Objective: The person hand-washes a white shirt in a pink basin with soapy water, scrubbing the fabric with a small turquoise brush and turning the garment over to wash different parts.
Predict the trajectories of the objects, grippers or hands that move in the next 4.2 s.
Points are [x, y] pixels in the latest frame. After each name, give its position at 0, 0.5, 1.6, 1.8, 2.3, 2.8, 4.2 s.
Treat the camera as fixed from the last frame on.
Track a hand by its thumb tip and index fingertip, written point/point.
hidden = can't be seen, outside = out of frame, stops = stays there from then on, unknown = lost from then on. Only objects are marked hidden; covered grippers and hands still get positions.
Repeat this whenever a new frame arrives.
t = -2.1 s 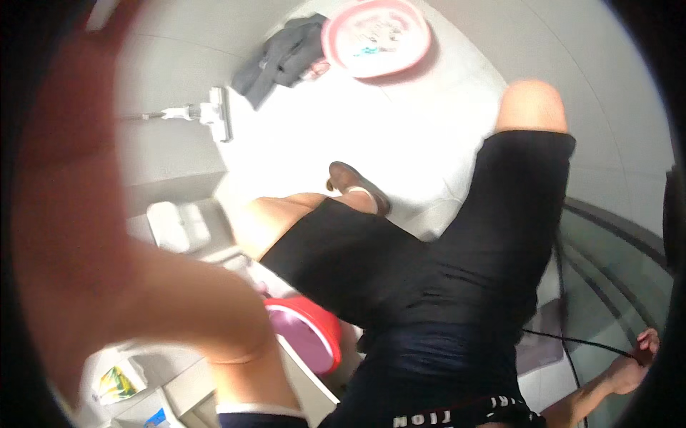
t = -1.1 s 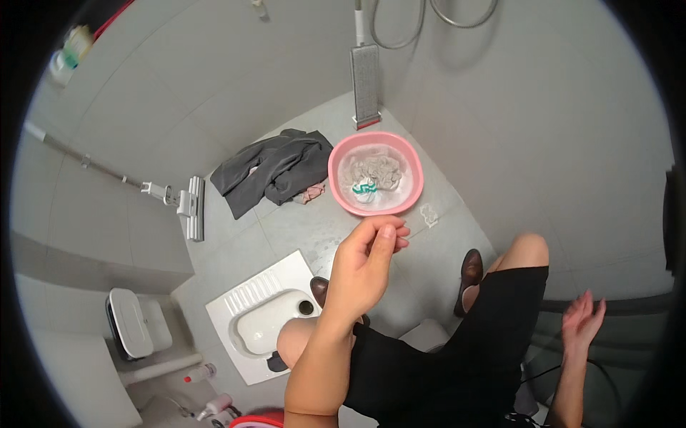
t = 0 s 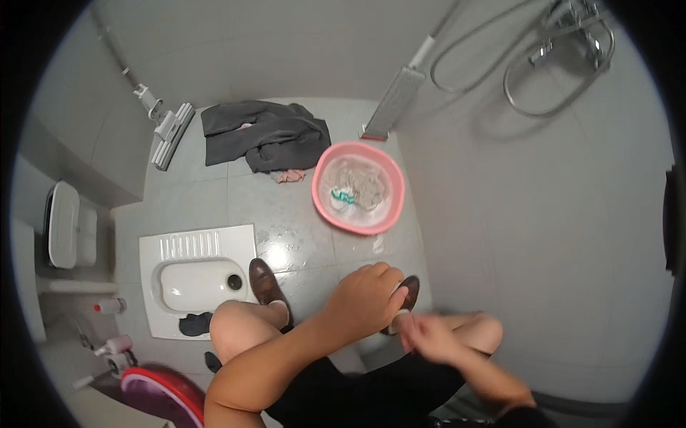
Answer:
pink plastic basin: [358, 187] [369, 188] [359, 242] [363, 242] [358, 245] stops
off-white wet shirt: [362, 185] [362, 185] [362, 185] [362, 234] [362, 239] [367, 234] [361, 241]
left hand: [405, 292]/[403, 280] [393, 297]/[387, 288] [373, 312]/[373, 302] [340, 306]/[339, 296] [335, 272]/[345, 254] [355, 249]/[357, 235] [346, 240]/[349, 235]
right hand: [409, 326]/[407, 336] [375, 227]/[372, 226] [368, 295]/[368, 303] [369, 257]/[374, 248] [364, 255]/[365, 246] [380, 248]/[377, 237] [394, 255]/[391, 250]

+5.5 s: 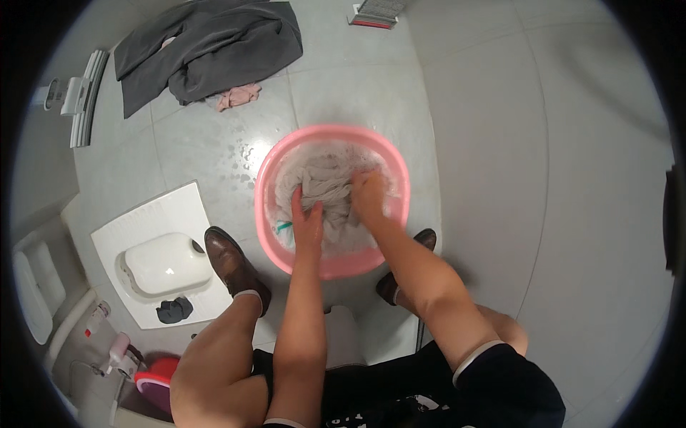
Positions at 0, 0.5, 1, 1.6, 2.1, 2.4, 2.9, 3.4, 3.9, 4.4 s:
off-white wet shirt: [331, 190] [324, 205] [328, 198] [331, 216] [327, 197] [327, 198] [336, 211] [326, 200] [329, 211] [328, 203]
left hand: [315, 199]/[306, 185] [313, 192]/[322, 181] [319, 199]/[319, 191] [315, 196]/[321, 190] [309, 197]/[309, 191] [317, 209]/[301, 193] [311, 191]/[323, 186] [308, 204]/[300, 188] [308, 187]/[314, 178] [311, 206]/[303, 189]
right hand: [357, 175]/[360, 176] [306, 252]/[307, 239] [347, 180]/[345, 192] [316, 265]/[321, 252] [328, 205]/[327, 212] [355, 187]/[360, 188] [314, 259]/[317, 243] [346, 199]/[350, 191] [309, 250]/[316, 241] [344, 199]/[350, 192]

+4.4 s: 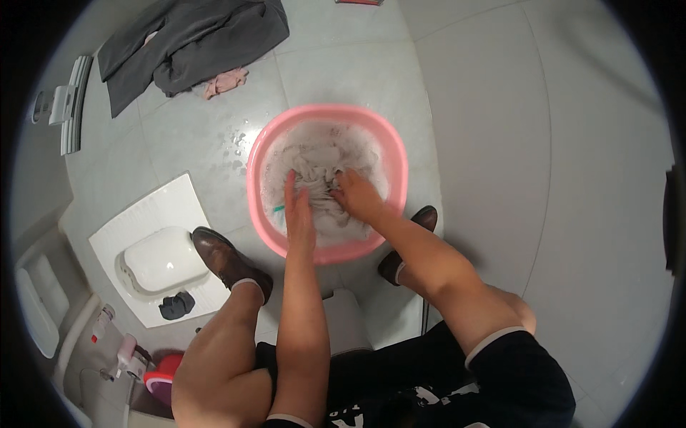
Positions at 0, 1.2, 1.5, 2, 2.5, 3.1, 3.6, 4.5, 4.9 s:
off-white wet shirt: [323, 182] [330, 180] [354, 205] [477, 357] [429, 217] [320, 190] [311, 176] [320, 172] [319, 177]
left hand: [306, 187]/[297, 171] [350, 209]/[344, 184] [294, 174]/[296, 161] unknown
right hand: [341, 180]/[346, 171] [379, 177]/[368, 182] [423, 188]/[418, 181] [587, 257]/[624, 244] [526, 173]/[487, 156] [346, 273]/[340, 247] [314, 203]/[321, 199] [352, 178]/[359, 166] [326, 221]/[324, 194]

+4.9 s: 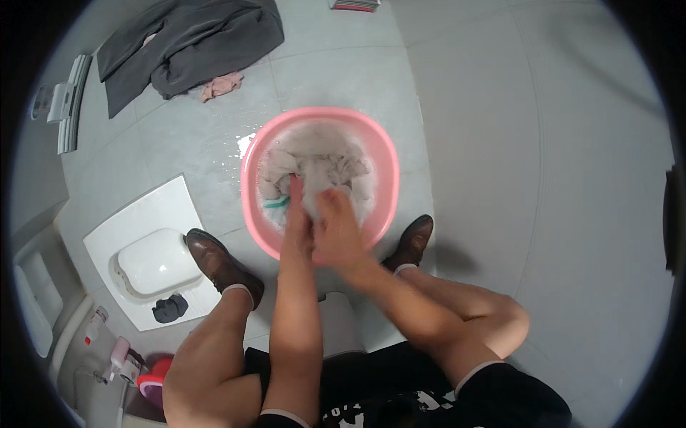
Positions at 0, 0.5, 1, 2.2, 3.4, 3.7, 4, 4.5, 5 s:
off-white wet shirt: [317, 179] [315, 176] [325, 181] [327, 203] [326, 187] [327, 190] [324, 186] [324, 182] [323, 188]
left hand: [308, 183]/[316, 178] [309, 181]/[310, 171] [303, 177]/[315, 173] [300, 171]/[319, 167] [299, 169]/[324, 165] [301, 171]/[299, 162] [292, 178]/[287, 167] [288, 181]/[299, 179] [290, 171]/[282, 162]
right hand: [323, 222]/[322, 195] [334, 157]/[332, 169] [317, 229]/[320, 222] [296, 267]/[299, 250] [284, 230]/[294, 222] [339, 144]/[337, 148] [335, 185]/[339, 170] [288, 199]/[296, 198] [338, 189]/[343, 176]

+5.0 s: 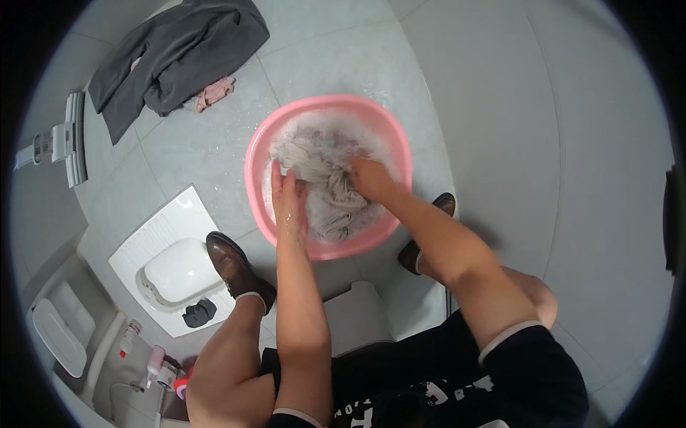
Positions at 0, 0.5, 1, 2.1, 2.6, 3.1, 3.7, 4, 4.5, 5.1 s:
off-white wet shirt: [327, 182] [322, 188] [318, 183] [315, 194] [315, 194] [328, 191] [371, 227] [375, 282] [371, 255] [361, 247]
left hand: [288, 171]/[282, 163] [286, 176]/[308, 166] [284, 183]/[275, 173] [278, 187]/[273, 177] [290, 176]/[307, 169] [297, 174]/[302, 160] [264, 228]/[266, 194] [399, 312]/[418, 274] [440, 269]/[448, 244] [367, 260]/[402, 198]
right hand: [343, 180]/[347, 166] [287, 243]/[294, 231] [340, 171]/[345, 167] [337, 179]/[341, 171] [283, 257]/[291, 244] [346, 169]/[340, 170] [455, 201]/[433, 194] [406, 229]/[410, 183] [371, 245]/[359, 214] [388, 219]/[376, 202]

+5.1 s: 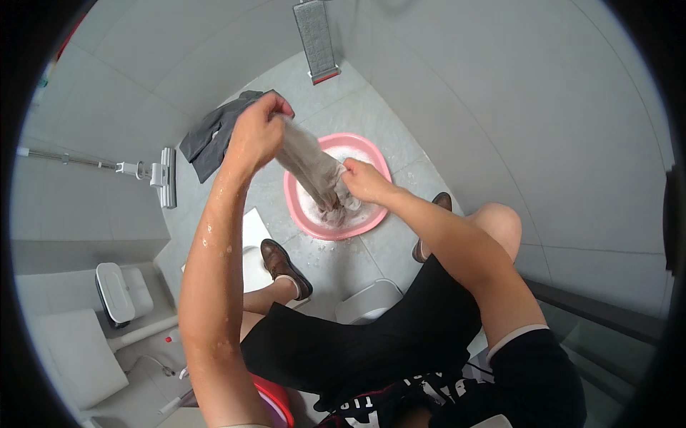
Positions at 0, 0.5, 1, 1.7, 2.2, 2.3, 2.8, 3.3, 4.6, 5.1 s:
off-white wet shirt: [313, 168] [344, 189] [308, 165] [321, 173] [322, 182] [335, 179] [348, 182] [335, 186] [351, 210] [338, 204]
left hand: [277, 125]/[286, 115] [312, 174]/[308, 169] [243, 79]/[258, 94] [308, 95]/[320, 120] [243, 160]/[242, 159] [260, 182]/[256, 177] [291, 178]/[298, 165] [288, 178]/[289, 181] [327, 202]/[322, 203] [323, 192]/[332, 188]
right hand: [344, 173]/[341, 170] [338, 156]/[342, 156] [359, 186]/[358, 184] [335, 170]/[329, 164] [380, 140]/[381, 146] [386, 130]/[384, 135] [394, 138]/[391, 139] [374, 164]/[377, 157] [350, 189]/[353, 189] [323, 183]/[329, 189]

